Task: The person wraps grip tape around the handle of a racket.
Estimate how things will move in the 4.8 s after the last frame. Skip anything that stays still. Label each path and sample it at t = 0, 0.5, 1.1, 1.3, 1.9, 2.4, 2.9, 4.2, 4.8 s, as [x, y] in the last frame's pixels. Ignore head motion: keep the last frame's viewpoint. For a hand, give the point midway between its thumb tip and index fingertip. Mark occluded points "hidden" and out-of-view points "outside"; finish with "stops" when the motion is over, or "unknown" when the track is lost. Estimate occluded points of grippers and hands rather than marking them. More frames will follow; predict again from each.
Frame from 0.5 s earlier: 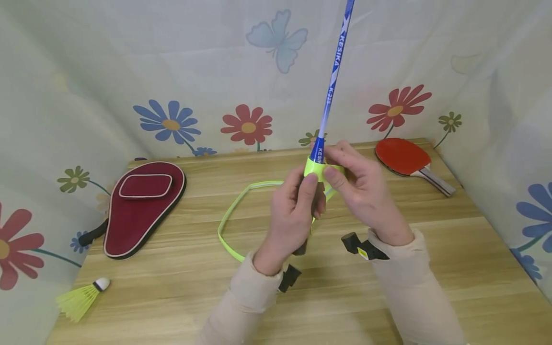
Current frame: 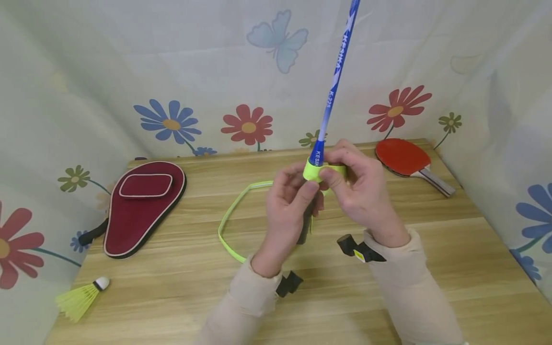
blue badminton racket: [340, 63] [333, 61] [335, 66] [334, 66] [322, 66] [330, 73] [335, 66] [307, 72] [306, 72]
neon yellow grip tape: [274, 209] [275, 208] [275, 207] [274, 207] [273, 206] [271, 208] [270, 207] [283, 210] [285, 212]
left hand: [308, 173] [311, 175] [311, 179] [309, 177] [303, 185] [303, 192] [313, 187] [302, 193] [298, 192]
right hand: [309, 168] [312, 169] [315, 172] [316, 172] [313, 174] [305, 177] [304, 171] [305, 180] [302, 184]

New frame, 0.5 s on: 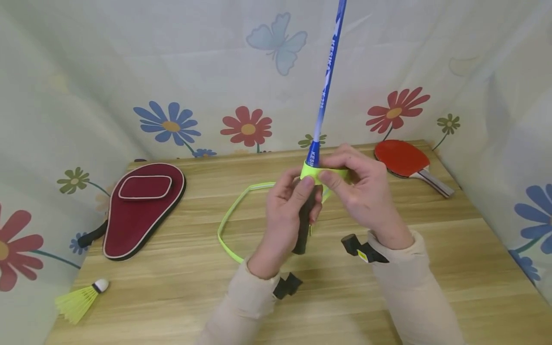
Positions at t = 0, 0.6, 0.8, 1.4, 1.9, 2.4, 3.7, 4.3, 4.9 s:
blue badminton racket: [331, 63] [334, 68] [332, 68] [321, 68] [329, 75] [333, 68] [305, 74] [305, 74] [324, 67]
neon yellow grip tape: [274, 209] [275, 208] [274, 208] [272, 207] [270, 209] [269, 208] [282, 210] [285, 213] [286, 206]
left hand: [310, 176] [310, 180] [308, 178] [302, 186] [302, 193] [312, 188] [301, 194] [297, 193] [307, 186]
right hand: [311, 170] [314, 173] [315, 173] [312, 175] [304, 178] [303, 172] [305, 181] [301, 185] [307, 174]

